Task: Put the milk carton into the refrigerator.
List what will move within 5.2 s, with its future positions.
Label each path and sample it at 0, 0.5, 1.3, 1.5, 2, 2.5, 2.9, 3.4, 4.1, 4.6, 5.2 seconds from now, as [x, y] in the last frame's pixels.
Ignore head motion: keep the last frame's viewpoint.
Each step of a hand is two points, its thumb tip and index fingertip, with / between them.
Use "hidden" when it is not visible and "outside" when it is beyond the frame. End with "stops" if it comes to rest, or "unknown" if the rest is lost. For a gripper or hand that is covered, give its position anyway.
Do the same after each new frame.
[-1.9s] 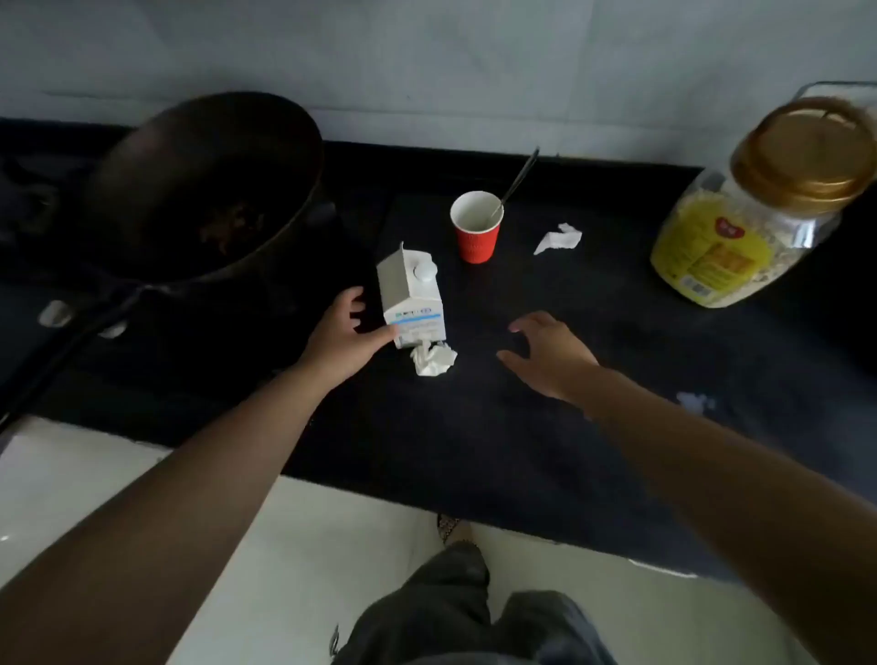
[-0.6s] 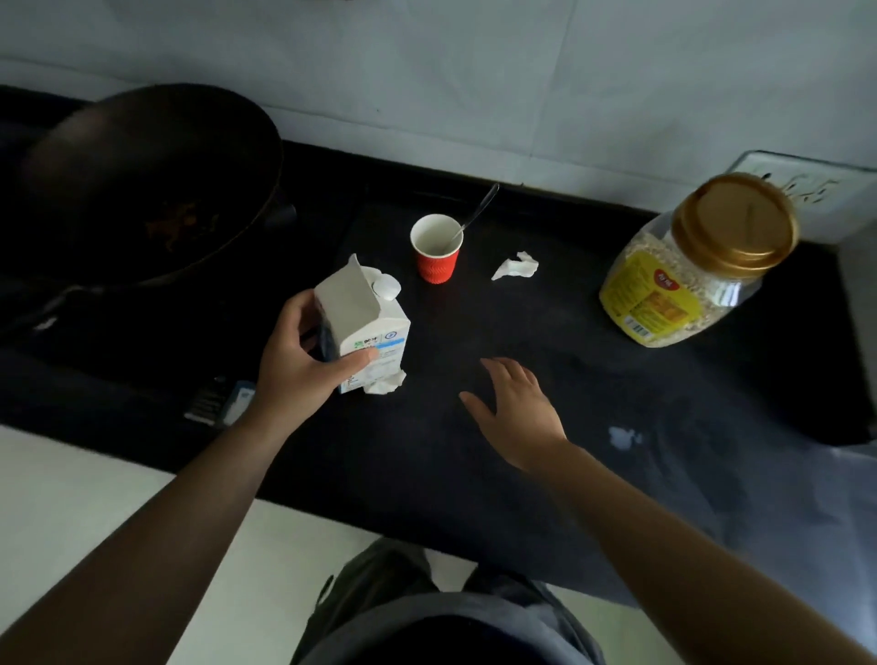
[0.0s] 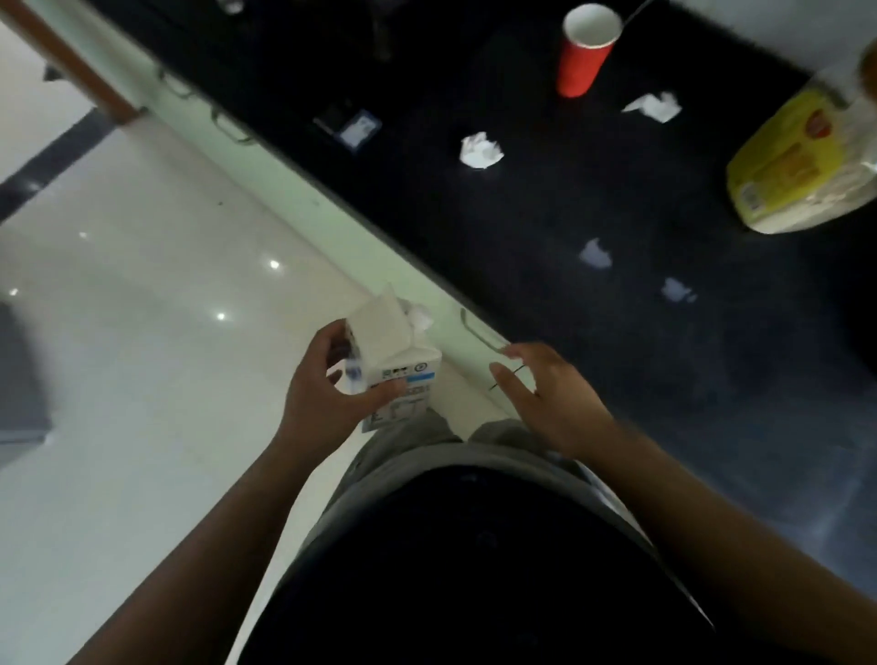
white milk carton: [391, 362] [86, 553] outside outside outside outside outside outside outside outside outside
left hand: [402, 387]/[360, 325] [107, 567]/[54, 528] outside outside outside outside outside outside outside outside outside
right hand: [492, 363]/[496, 346] [212, 476]/[230, 444] outside outside outside outside outside outside outside outside outside

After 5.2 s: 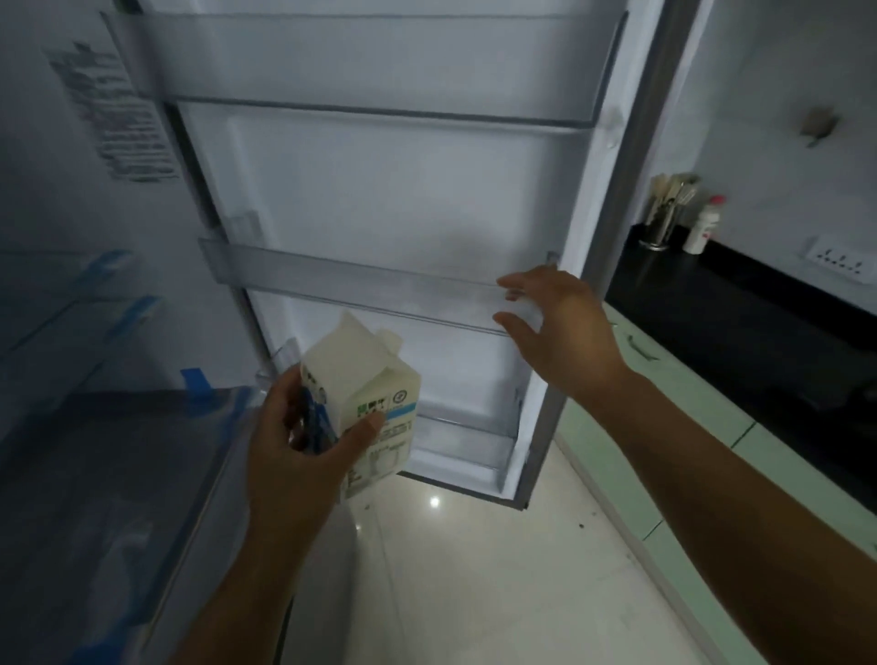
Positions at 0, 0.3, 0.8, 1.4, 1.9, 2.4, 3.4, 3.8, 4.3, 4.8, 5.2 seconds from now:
white milk carton: [358, 407] [392, 366] [400, 359] outside outside outside outside stops
gray upper refrigerator door: [408, 226] [398, 212] [383, 191] [383, 191] [383, 191] [383, 191] [383, 191] [383, 191] [385, 212] [400, 231] [393, 242]
left hand: [373, 430]/[328, 366] [409, 376]/[366, 329] [435, 348]/[372, 334] [63, 384]/outside outside outside [252, 233]/[231, 213] [413, 246]/[397, 235] [404, 249]/[385, 248] [407, 296]/[368, 264] [481, 351]/[435, 312]
right hand: [497, 313]/[499, 283] [519, 269]/[516, 249] [504, 245]/[492, 233] [104, 360]/[82, 341] outside outside [290, 223]/[289, 190] [473, 229]/[472, 224] [515, 262]/[507, 246] [508, 315]/[497, 292] [577, 378]/[551, 329]

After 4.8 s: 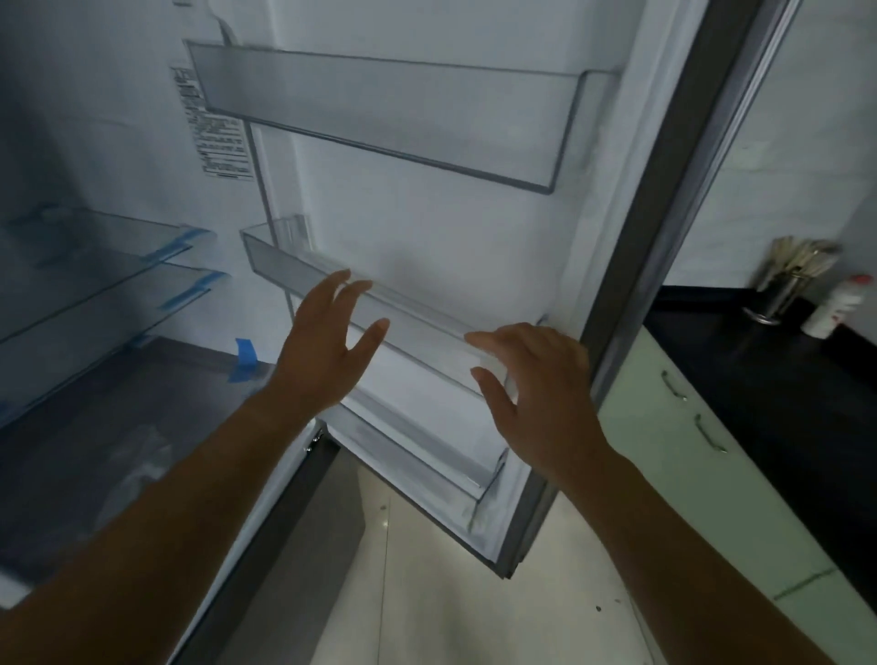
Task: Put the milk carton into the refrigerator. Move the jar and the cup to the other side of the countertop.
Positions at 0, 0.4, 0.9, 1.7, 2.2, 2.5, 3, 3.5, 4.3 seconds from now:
gray upper refrigerator door: [445, 254] [425, 264] [397, 273] [144, 255] [49, 239] outside [117, 413] [117, 413] hidden
left hand: [385, 323]/[368, 283] [410, 397]/[389, 345] [405, 460]/[365, 395] outside outside outside outside outside unknown
right hand: [474, 366]/[473, 339] [497, 454]/[497, 393] [548, 411]/[562, 348] [112, 493]/[94, 352] outside outside [120, 592]/[50, 574] outside unknown

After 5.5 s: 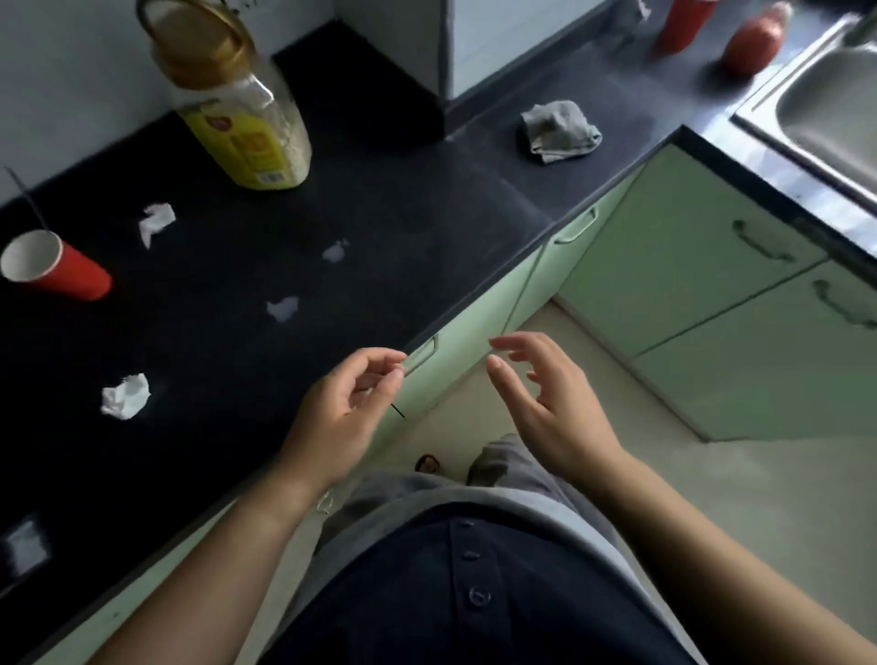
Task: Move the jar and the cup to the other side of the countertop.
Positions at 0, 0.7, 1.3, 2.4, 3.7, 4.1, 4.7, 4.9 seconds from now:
oat jar with gold lid and yellow label: [236, 107] [236, 107] [231, 111] [195, 168] [316, 243] [487, 453] outside outside
red paper cup: [58, 266] [58, 266] [58, 266] [55, 256] [196, 331] [373, 527] outside outside
metal spoon: [30, 206] [30, 206] [30, 206] [31, 203] [126, 266] [311, 490] outside outside
left hand: [400, 376]/[412, 362] [256, 215]/[248, 223] [259, 249]/[225, 238] [53, 228]/[4, 207] [195, 327]/[137, 279] [400, 550]/[326, 506] outside outside
right hand: [491, 355]/[487, 341] [242, 34]/[241, 13] [154, 8]/outside [63, 65]/[78, 70] [236, 154]/[227, 157] [472, 453]/[463, 450] outside outside

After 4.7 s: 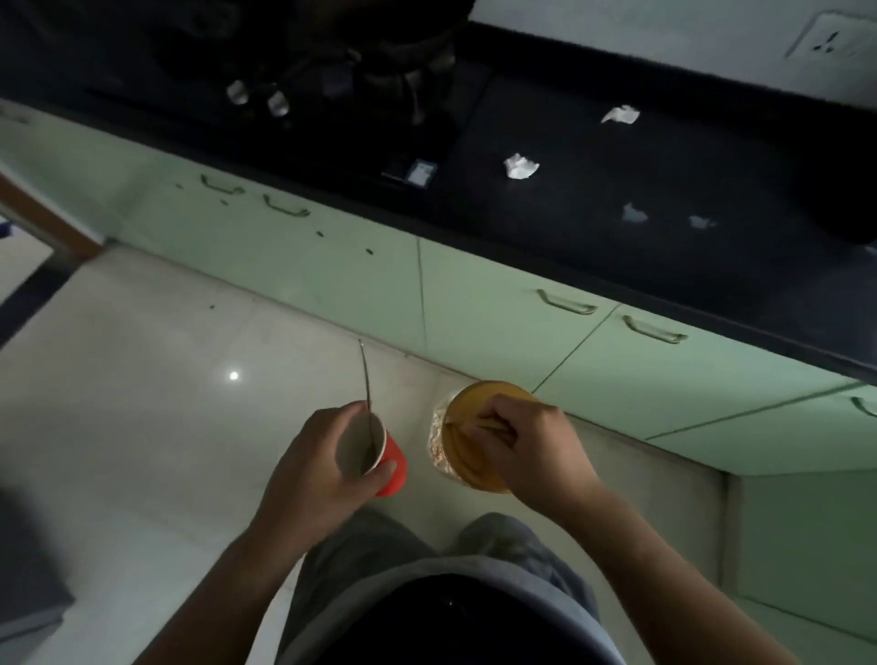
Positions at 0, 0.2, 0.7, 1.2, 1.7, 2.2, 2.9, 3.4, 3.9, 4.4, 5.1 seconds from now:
oat jar with gold lid and yellow label: [480, 436] [358, 428] [38, 374] outside outside outside outside outside outside outside outside
red paper cup: [380, 455] [269, 462] outside outside outside outside outside outside outside outside outside
metal spoon: [367, 392] [236, 403] outside outside outside outside outside outside outside outside outside
left hand: [396, 464]/[368, 394] [275, 467]/[243, 409] outside outside outside outside outside outside outside outside outside
right hand: [472, 427]/[480, 434] [339, 415]/[343, 421] outside/[4, 363] outside outside outside outside outside outside outside outside

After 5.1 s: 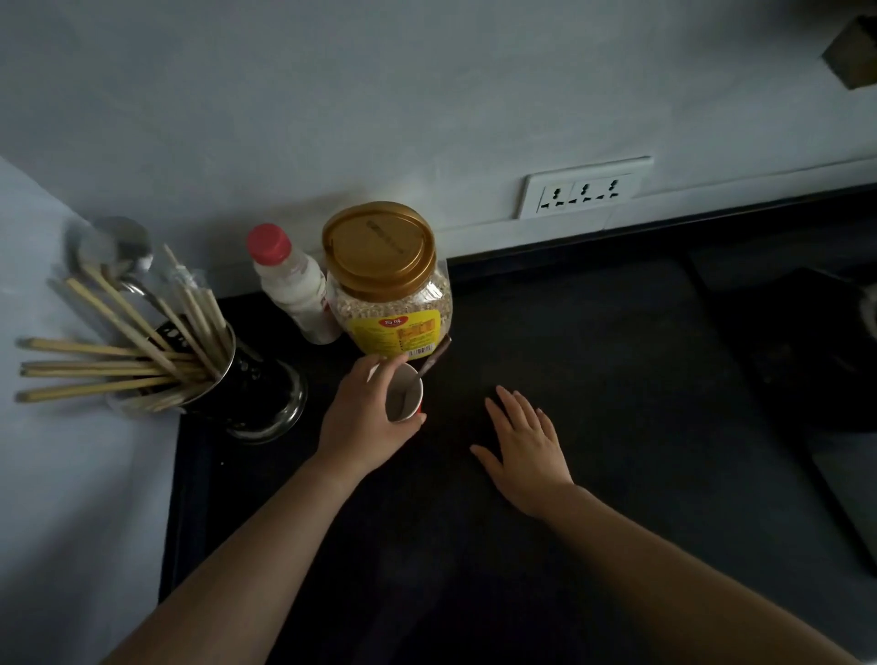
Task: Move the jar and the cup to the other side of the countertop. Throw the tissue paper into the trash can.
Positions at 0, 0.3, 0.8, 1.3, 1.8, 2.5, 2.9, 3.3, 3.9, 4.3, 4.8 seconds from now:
red paper cup: [401, 394] [390, 396] [381, 376] [378, 376] [378, 376] [378, 376] [378, 376] [378, 376] hidden hidden hidden
metal spoon: [430, 361] [425, 369] [406, 361] [312, 318] [179, 320] [216, 362] hidden hidden hidden hidden hidden
left hand: [427, 416]/[407, 353] [405, 423]/[387, 363] [397, 399]/[371, 348] [328, 481]/[292, 436] [310, 500]/[283, 453] [311, 501]/[287, 456] [334, 498]/[315, 457] outside outside outside outside
right hand: [471, 440]/[488, 390] [433, 376]/[438, 351] [415, 344]/[414, 334] [316, 273]/[323, 268] [163, 287]/[182, 284] [211, 377]/[211, 341] [352, 449]/[372, 407] outside outside outside unknown

